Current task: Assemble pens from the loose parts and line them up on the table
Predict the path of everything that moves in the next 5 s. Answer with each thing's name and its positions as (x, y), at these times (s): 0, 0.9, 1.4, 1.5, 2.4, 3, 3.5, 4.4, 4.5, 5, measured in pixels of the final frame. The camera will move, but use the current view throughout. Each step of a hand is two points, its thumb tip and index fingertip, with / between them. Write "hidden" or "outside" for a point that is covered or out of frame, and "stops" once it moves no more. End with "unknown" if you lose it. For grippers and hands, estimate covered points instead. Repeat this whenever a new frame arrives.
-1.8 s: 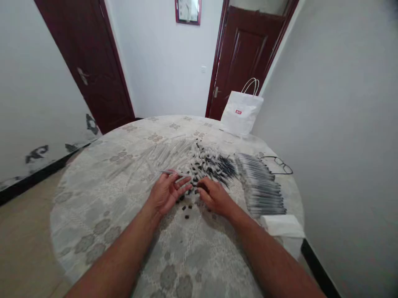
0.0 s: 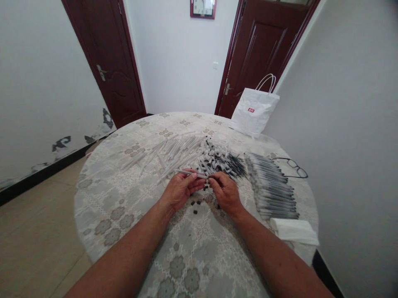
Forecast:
translucent pen barrel: (193, 174) (193, 174) (194, 174) (194, 174) (196, 175) (195, 175) (195, 177) (215, 168) stops
left hand: (198, 175)/(196, 173) (198, 175)/(197, 173) (199, 175)/(197, 174) (200, 176)/(198, 174) (199, 176)/(198, 174) (200, 176)/(198, 175) (200, 177)/(199, 176) (189, 182)/(193, 176) (191, 182)/(197, 176) (206, 184)/(207, 181)
right hand: (211, 180)/(208, 180) (210, 182)/(210, 180) (211, 182)/(209, 182) (211, 182)/(209, 185) (211, 181)/(210, 186) (212, 181)/(211, 189) (212, 182)/(210, 189) (226, 173)/(224, 169) stops

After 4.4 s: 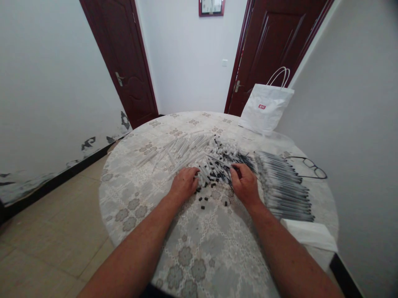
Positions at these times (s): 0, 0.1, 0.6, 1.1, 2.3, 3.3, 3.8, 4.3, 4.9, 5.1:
translucent pen barrel: (222, 166) (222, 166) (223, 163) (220, 162) (206, 170) (203, 172) (202, 175) (205, 176) (210, 177) (219, 176)
translucent pen cap: hidden hidden (212, 173) (200, 166) (186, 166) (184, 167) (192, 170) (195, 171) (204, 175) (214, 174)
left hand: (197, 179)/(201, 173) (199, 178)/(204, 173) (213, 181)/(215, 178) (204, 170)/(204, 165) (188, 167)/(186, 164) (188, 165)/(186, 164) (193, 167)/(193, 166) (196, 168)/(196, 168) (207, 176)/(206, 180) (202, 172)/(202, 177)
right hand: (233, 170)/(231, 167) (234, 170)/(232, 166) (235, 169)/(232, 166) (233, 170)/(229, 168) (223, 177)/(222, 174) (219, 179)/(216, 177) (216, 182)/(211, 181) (215, 179)/(214, 185) (215, 182)/(214, 181) (228, 178)/(228, 179)

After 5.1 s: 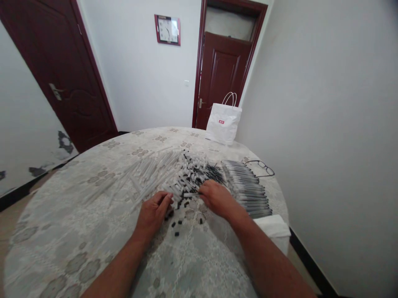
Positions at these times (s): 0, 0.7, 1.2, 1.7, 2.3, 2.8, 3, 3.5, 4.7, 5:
translucent pen barrel: (192, 195) (237, 167) hidden hidden hidden hidden hidden hidden hidden hidden
translucent pen barrel: hidden hidden hidden hidden hidden (155, 194) (155, 195) (154, 194) (164, 213) (170, 207)
black ink refill: hidden hidden hidden (198, 195) (198, 191) (199, 188) (199, 186) (199, 185) (203, 182) (205, 181)
left hand: (172, 196)/(173, 201) (165, 194)/(165, 193) (161, 196)/(162, 195) (164, 200)/(165, 198) (142, 194)/(148, 188) (153, 205)/(151, 204) (151, 212)/(149, 212) (153, 209)/(152, 209) (171, 206)/(176, 199) (172, 205)/(174, 192)
right hand: (200, 195)/(200, 196) (246, 169)/(243, 169) (218, 184)/(217, 185) (201, 200)/(203, 198) (201, 192)/(200, 192) (202, 188)/(201, 184) (202, 188)/(201, 183) (202, 189)/(201, 184) (198, 187)/(200, 185) (201, 185)/(203, 183)

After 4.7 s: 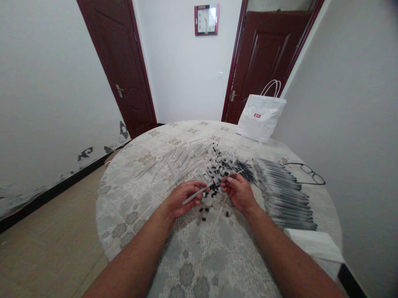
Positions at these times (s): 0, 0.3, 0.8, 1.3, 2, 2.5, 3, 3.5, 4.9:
translucent pen barrel: (195, 195) (200, 191) (200, 185) (202, 182) (197, 181) (196, 179) (200, 181) (186, 175) (190, 176)
black ink refill: (233, 175) (235, 174) (232, 175) (220, 189) (226, 183) (214, 182) hidden hidden hidden
left hand: (201, 191)/(205, 186) (202, 190)/(205, 179) (202, 186)/(201, 174) (205, 183)/(208, 187) (197, 178)/(196, 179) (198, 178)/(195, 179) (202, 180)/(202, 183) (181, 171)/(184, 174) (193, 174)/(191, 176)
right hand: (228, 179)/(229, 178) (231, 178)/(233, 176) (229, 179)/(230, 177) (219, 187)/(219, 186) (220, 184)/(221, 182) (228, 181)/(217, 179) (220, 185)/(216, 173) (219, 191)/(215, 189) (215, 188)/(215, 182)

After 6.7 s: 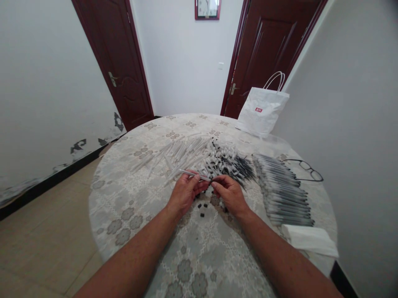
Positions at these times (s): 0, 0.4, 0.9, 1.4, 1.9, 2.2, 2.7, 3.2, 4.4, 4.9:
translucent pen barrel: (195, 175) (196, 177) (199, 179) (198, 178) (198, 178) (199, 180) (201, 180) (200, 182) (210, 174) (211, 171)
left hand: (201, 176)/(197, 175) (202, 176)/(199, 176) (203, 178)/(200, 179) (203, 178)/(201, 179) (203, 177)/(200, 178) (205, 179)/(202, 180) (205, 178)/(202, 179) (205, 179)/(203, 183) (181, 173)/(181, 175) (181, 180)/(186, 175)
right hand: (213, 184)/(213, 182) (215, 183)/(214, 180) (216, 184)/(215, 183) (216, 185)/(216, 183) (216, 186)/(216, 184) (218, 184)/(217, 195) (217, 185)/(216, 191) (218, 183)/(215, 195) (222, 181)/(220, 177) (223, 180)/(221, 176)

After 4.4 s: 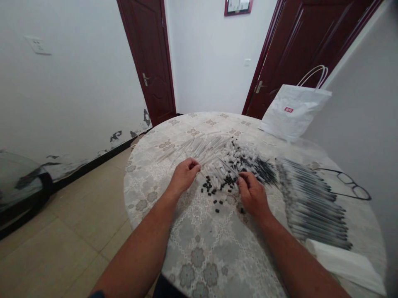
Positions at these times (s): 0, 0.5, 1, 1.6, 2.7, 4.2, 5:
translucent pen barrel: (228, 171) (229, 168) (229, 170) (220, 174) (218, 174) (297, 169) hidden
left hand: (200, 166)/(200, 168) (199, 173)/(204, 169) (202, 176)/(203, 175) (201, 161)/(204, 159) (205, 163)/(206, 161) (214, 171)/(214, 170) (200, 171)/(201, 168)
right hand: (240, 179)/(238, 175) (241, 179)/(240, 175) (241, 179)/(238, 175) (235, 183)/(233, 180) (231, 187)/(226, 182) (305, 175)/(302, 172) (267, 177)/(264, 175)

